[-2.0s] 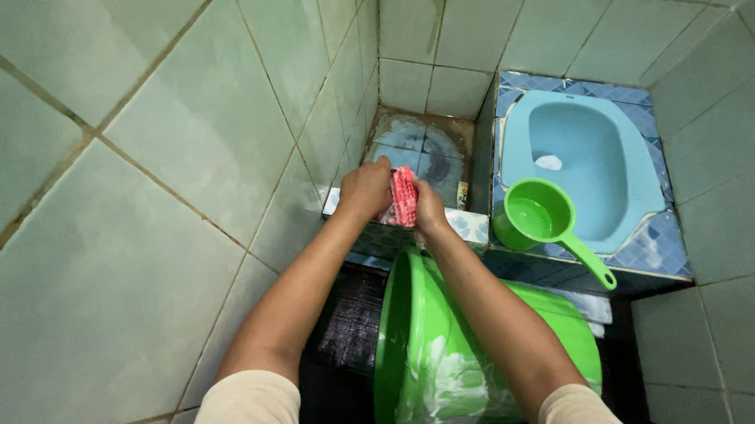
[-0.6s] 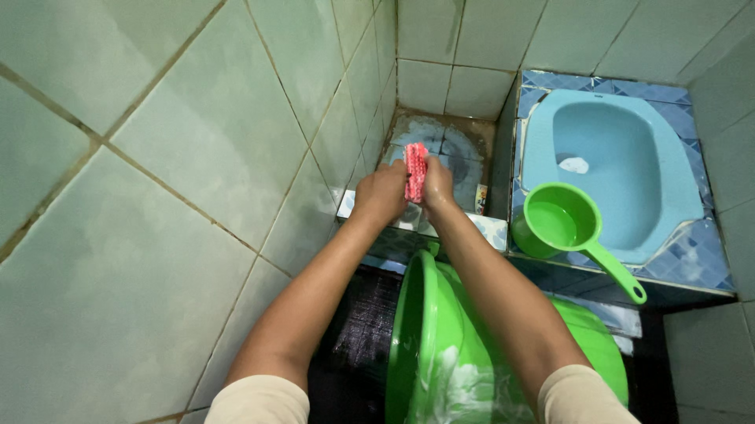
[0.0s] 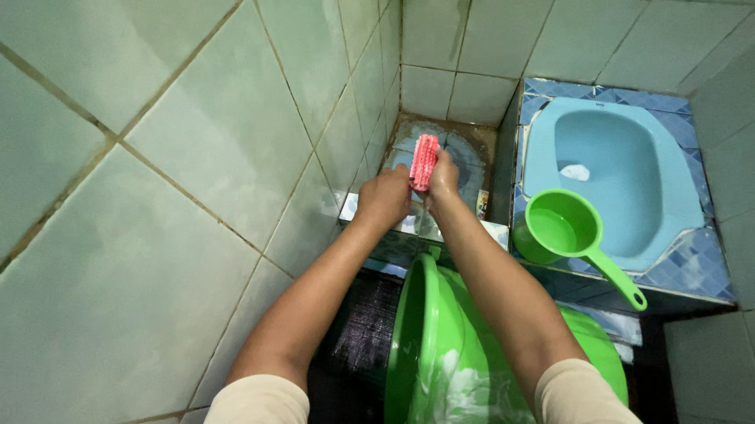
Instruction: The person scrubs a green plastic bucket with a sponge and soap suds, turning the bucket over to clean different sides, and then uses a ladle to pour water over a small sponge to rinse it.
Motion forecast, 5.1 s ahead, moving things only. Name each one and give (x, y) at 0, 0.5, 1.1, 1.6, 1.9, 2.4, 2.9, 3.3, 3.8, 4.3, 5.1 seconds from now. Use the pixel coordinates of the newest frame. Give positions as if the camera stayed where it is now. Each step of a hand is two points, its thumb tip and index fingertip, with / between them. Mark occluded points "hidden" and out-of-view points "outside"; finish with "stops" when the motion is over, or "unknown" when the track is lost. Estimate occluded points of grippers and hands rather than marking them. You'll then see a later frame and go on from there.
pink scrub brush: (423, 163) (449, 172) (434, 201) (424, 207) (423, 206) (423, 200) (420, 190) (420, 179) (451, 191) (497, 232) (496, 315)
green plastic bucket: (495, 353) (495, 353) (495, 353) (495, 353) (495, 353) (495, 353) (495, 353) (495, 353) (495, 353) (495, 353) (502, 378)
pink soap pump bottle: hidden (406, 191) (403, 216) (404, 220) (401, 224) hidden hidden hidden hidden (388, 211) (388, 211)
left hand: (403, 191)/(400, 181) (402, 195)/(400, 179) (404, 198)/(402, 181) (405, 194)/(401, 182) (413, 198)/(401, 183) (412, 195)/(401, 182) (414, 198)/(400, 182) (402, 201)/(401, 181) (392, 193)/(385, 171) (449, 223)/(426, 191) (454, 311)/(424, 294)
right hand: (437, 150)/(423, 154) (462, 165)/(459, 170) (442, 205)/(444, 198) (428, 207)/(430, 188) (427, 205)/(428, 189) (432, 198)/(426, 193) (430, 187)/(425, 182) (429, 177)/(424, 174) (458, 188)/(449, 184) (516, 214)/(487, 215) (515, 299)/(496, 292)

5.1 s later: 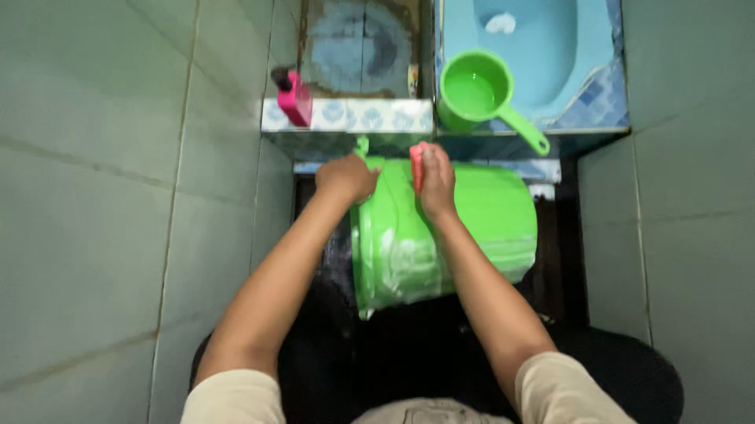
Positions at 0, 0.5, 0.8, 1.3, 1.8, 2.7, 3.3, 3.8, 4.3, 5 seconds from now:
pink scrub brush: (418, 168) (421, 204) (453, 241) (447, 255) (438, 264) (416, 236) (403, 235) (420, 245) (472, 230) (416, 251)
green plastic bucket: (444, 230) (450, 240) (444, 264) (442, 278) (436, 270) (440, 245) stops
left hand: (381, 174)/(356, 169) (391, 198)/(367, 179) (383, 223)/(363, 201) (376, 237)/(357, 215) (373, 232)/(349, 212) (372, 212)/(357, 192) (367, 220)/(367, 223) stops
right hand: (428, 148)/(416, 149) (413, 214)/(432, 189) (446, 248)/(456, 229) (451, 268)/(435, 247) (419, 263)/(429, 244) (398, 241)/(410, 224) (394, 243)/(400, 219) (404, 249)/(420, 227) (454, 230)/(471, 218) (404, 258)/(412, 240)

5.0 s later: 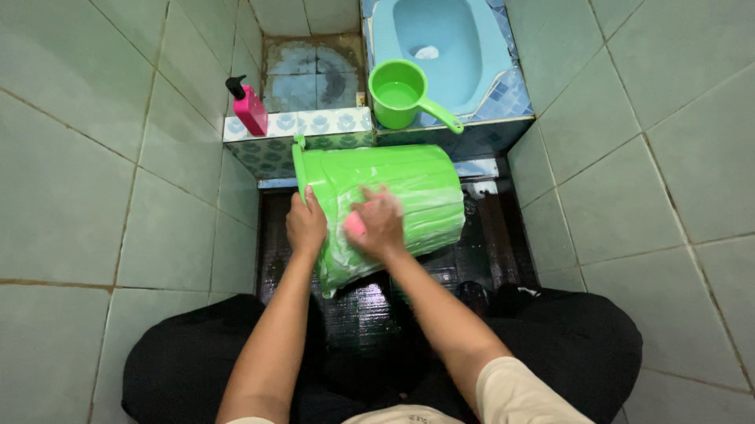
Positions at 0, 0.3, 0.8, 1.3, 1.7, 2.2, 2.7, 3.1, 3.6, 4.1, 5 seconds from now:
pink scrub brush: (360, 221) (448, 186) (400, 205) (361, 217) (429, 194) (316, 180) (316, 193) (327, 250) (307, 184) (314, 168) (383, 190)
left hand: (310, 189)/(309, 201) (308, 190)/(308, 201) (309, 190)/(309, 199) (309, 186)/(309, 195) (308, 187)/(310, 193) (301, 186)/(315, 185) (303, 183)/(316, 178) (304, 183)/(321, 182) (300, 183)/(317, 183) (299, 180)/(313, 186) (311, 185)/(289, 177)
right hand: (349, 229)/(355, 211) (433, 182)/(448, 173) (385, 202)/(398, 183) (347, 221)/(350, 201) (422, 185)/(434, 179) (318, 177)/(319, 162) (315, 191)/(317, 173) (324, 246)/(322, 228) (305, 180)/(307, 169) (313, 163)/(318, 155) (360, 193)/(377, 172)

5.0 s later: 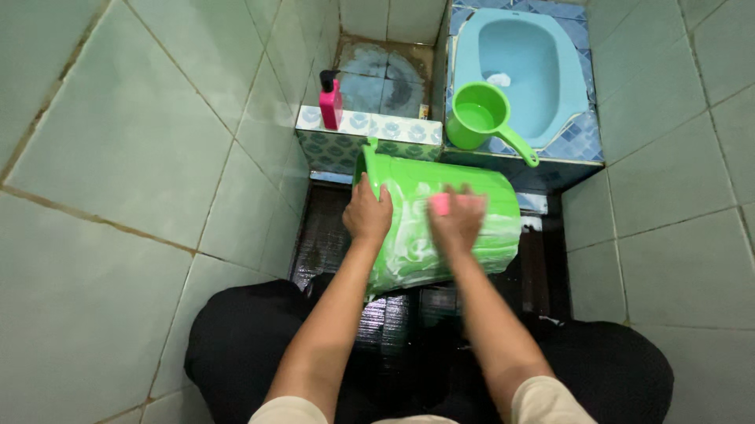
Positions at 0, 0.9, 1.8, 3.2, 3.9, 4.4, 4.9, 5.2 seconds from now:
pink scrub brush: (452, 204) (450, 211) (510, 199) (424, 214) (454, 207) (427, 212) (443, 202) (501, 201)
right hand: (429, 203)/(448, 185) (425, 211)/(442, 192) (486, 198)/(498, 194) (408, 222)/(416, 200) (436, 205)/(450, 189) (418, 216)/(426, 195) (419, 204)/(436, 182) (483, 193)/(501, 181)

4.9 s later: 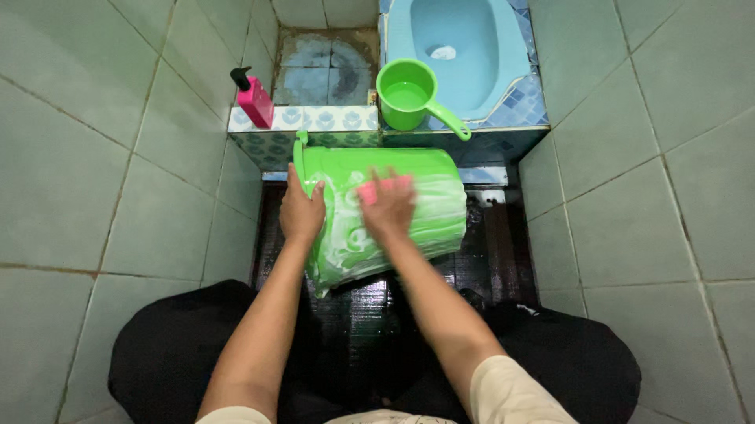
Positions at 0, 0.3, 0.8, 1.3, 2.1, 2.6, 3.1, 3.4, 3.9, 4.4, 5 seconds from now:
pink scrub brush: (381, 188) (443, 181) (369, 194) (354, 199) (425, 200) (388, 223) (364, 202) (452, 179) (389, 181) (310, 162) (314, 156)
green plastic bucket: (381, 212) (381, 210) (381, 209) (381, 209) (381, 210) (382, 210) (381, 212) (381, 211) (377, 210) (372, 211) (366, 210)
left hand: (321, 185)/(289, 165) (320, 185)/(288, 164) (318, 184)/(287, 162) (319, 184)/(289, 161) (319, 183)/(288, 161) (320, 181)/(289, 159) (315, 184)/(289, 163) (314, 182)/(290, 162) (304, 180)/(291, 160) (299, 177)/(291, 159) (301, 173)/(292, 160)
right hand: (356, 193)/(372, 169) (424, 175)/(441, 162) (350, 199)/(359, 180) (346, 199)/(353, 181) (410, 192)/(420, 182) (368, 224)/(382, 205) (348, 210)/(358, 180) (433, 169)/(459, 157) (377, 179)/(390, 160) (311, 156)/(314, 147) (316, 149)/(320, 145)

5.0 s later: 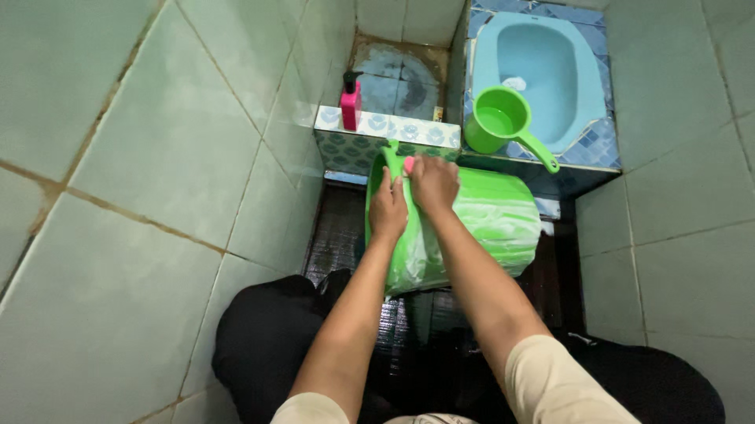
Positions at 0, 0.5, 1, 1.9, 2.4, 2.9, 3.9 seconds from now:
pink scrub brush: (413, 165) (512, 222) (489, 228) (432, 222) (454, 218) (495, 215) (423, 190)
left hand: (399, 180)/(388, 166) (418, 205)/(409, 189) (394, 200)/(383, 201) (390, 197)/(380, 203) (390, 196)/(380, 202) (391, 196)/(381, 202) (380, 189)/(377, 198)
right hand: (418, 159)/(418, 155) (514, 221)/(521, 212) (472, 221)/(493, 205) (424, 221)/(439, 201) (436, 221)/(445, 202) (482, 209)/(492, 199) (421, 187)/(426, 172)

